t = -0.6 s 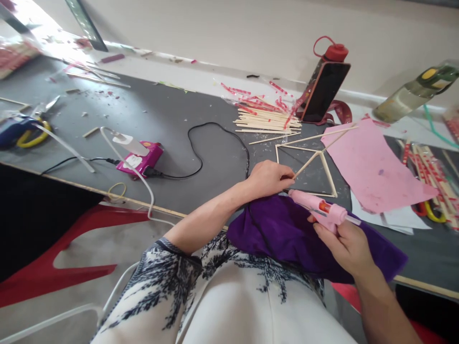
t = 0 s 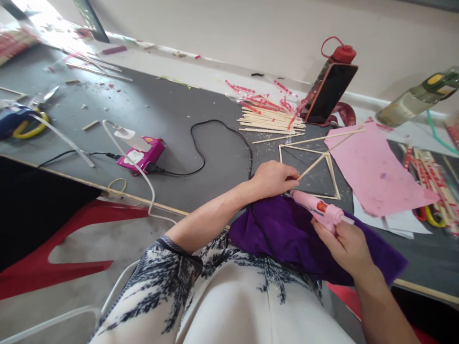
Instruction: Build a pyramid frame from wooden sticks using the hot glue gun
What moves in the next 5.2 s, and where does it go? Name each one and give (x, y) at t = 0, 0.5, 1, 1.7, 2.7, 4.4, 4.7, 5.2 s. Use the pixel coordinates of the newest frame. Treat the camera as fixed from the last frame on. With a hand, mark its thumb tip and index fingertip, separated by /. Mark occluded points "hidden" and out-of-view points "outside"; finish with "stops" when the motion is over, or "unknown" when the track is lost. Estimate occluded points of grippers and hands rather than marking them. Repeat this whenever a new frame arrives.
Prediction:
pink hot glue gun: (321, 208) (319, 207) (318, 208) (319, 208) (319, 208) (384, 178) (380, 177) (379, 177)
right hand: (316, 226)/(327, 238) (314, 224)/(314, 219) (314, 224)/(313, 220) (316, 224)/(315, 218) (315, 223)/(314, 211) (376, 179)/(384, 184) (377, 181)/(383, 188) (381, 188)/(384, 195)

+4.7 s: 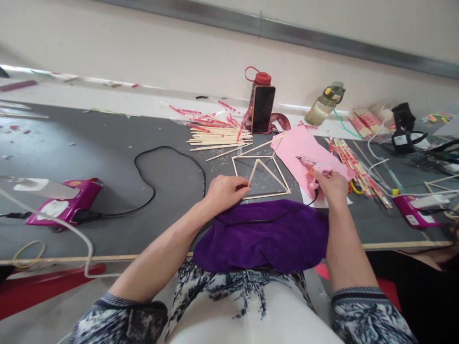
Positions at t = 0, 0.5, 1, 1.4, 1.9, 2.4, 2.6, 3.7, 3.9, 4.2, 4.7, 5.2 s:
left hand: (247, 189)/(249, 189) (247, 188)/(248, 188) (247, 188)/(248, 188) (246, 188)/(248, 188) (247, 188)/(248, 189) (247, 189)/(249, 190) (246, 189)/(249, 190) (245, 190)/(248, 187) (245, 191)/(248, 188) (243, 197)/(238, 192) (244, 199)/(238, 199) (242, 198)/(237, 201)
right hand: (315, 172)/(322, 176) (318, 177)/(323, 181) (314, 180)/(316, 186) (318, 183)/(319, 180) (312, 188)/(313, 184) (274, 201)/(269, 196) (254, 197)/(251, 191) (247, 194)/(245, 192) stops

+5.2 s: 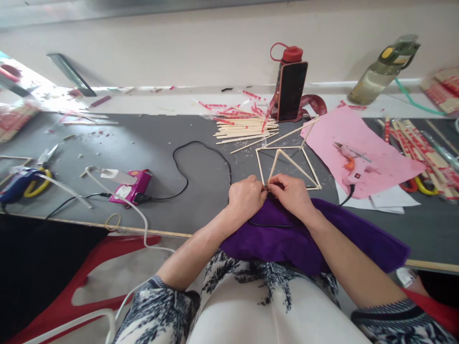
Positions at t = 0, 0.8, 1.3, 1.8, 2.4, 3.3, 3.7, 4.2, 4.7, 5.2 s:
left hand: (265, 190)/(260, 192) (265, 189)/(260, 193) (264, 189)/(259, 192) (262, 188)/(260, 192) (252, 180)/(252, 182) (256, 179)/(257, 166) (255, 180)/(259, 167) (259, 158)/(261, 151) (279, 144)/(276, 131) (284, 158)/(279, 143)
right hand: (270, 186)/(267, 186) (269, 185)/(268, 187) (270, 186)/(268, 187) (270, 185)/(268, 187) (270, 185)/(267, 186) (270, 185)/(266, 186) (270, 185)/(267, 184) (270, 185)/(267, 184) (275, 188)/(270, 186) (326, 186)/(321, 184)

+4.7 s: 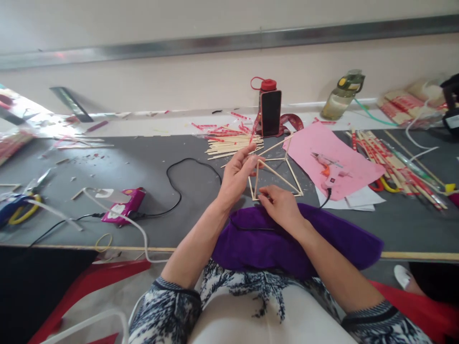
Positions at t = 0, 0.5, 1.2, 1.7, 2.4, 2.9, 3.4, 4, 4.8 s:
left hand: (259, 158)/(258, 147) (265, 169)/(261, 157) (263, 191)/(263, 168) (237, 176)/(236, 176) (249, 163)/(251, 163) (243, 157)/(242, 165) (246, 161)/(251, 159) (248, 163)/(252, 162) (261, 158)/(268, 151)
right hand: (262, 197)/(258, 195) (308, 192)/(304, 191) (289, 186)/(286, 186) stops

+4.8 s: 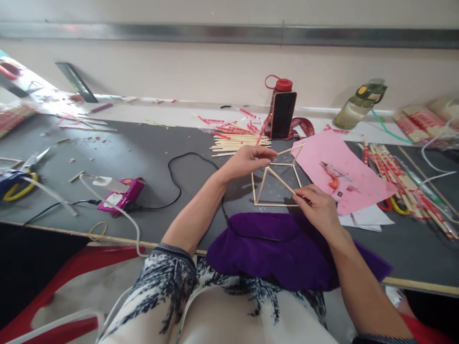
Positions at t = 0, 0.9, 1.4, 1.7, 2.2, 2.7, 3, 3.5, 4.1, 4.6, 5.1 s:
clear and red plastic stick wrapper: (260, 140) (260, 140) (260, 140) (260, 140) (260, 140) (260, 140) (260, 140) (260, 142) (261, 144) (226, 139) (188, 133)
left hand: (269, 163)/(276, 156) (262, 206)/(268, 190) (261, 205)/(268, 193) (262, 206)/(267, 196) (262, 205)/(267, 193) (260, 199)/(263, 183) (246, 157)/(247, 154) (271, 133)/(269, 138) (275, 129)/(276, 137) (191, 73)/(203, 84) (281, 143)/(288, 128)
right hand: (296, 196)/(291, 194) (306, 206)/(302, 204) (305, 203)/(302, 205) (304, 203)/(302, 207) (305, 204)/(301, 200) (309, 206)/(305, 201) (321, 185)/(315, 183) (304, 148)/(303, 138) (303, 151)/(302, 144) (303, 151)/(301, 146) (303, 149)/(299, 143)

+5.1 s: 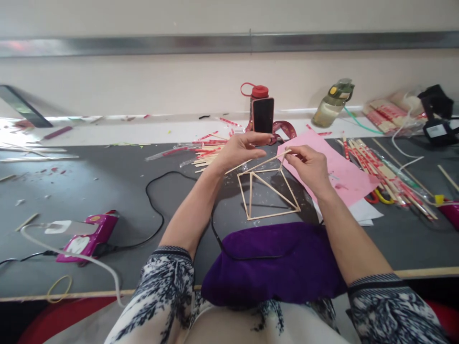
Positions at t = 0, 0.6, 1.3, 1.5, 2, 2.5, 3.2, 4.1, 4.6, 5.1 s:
left hand: (267, 153)/(271, 138) (280, 158)/(286, 146) (280, 154)/(292, 145) (280, 154)/(292, 145) (280, 153)/(291, 145) (279, 154)/(291, 145) (279, 155)/(288, 153) (277, 157)/(280, 153) stops
right hand: (289, 156)/(285, 150) (286, 155)/(283, 153) (288, 155)/(284, 154) (288, 155)/(284, 153) (288, 154)/(284, 153) (288, 153)/(283, 154) (287, 154)/(283, 153) (291, 150)/(289, 143) (298, 148)/(298, 138) (339, 183)/(342, 187)

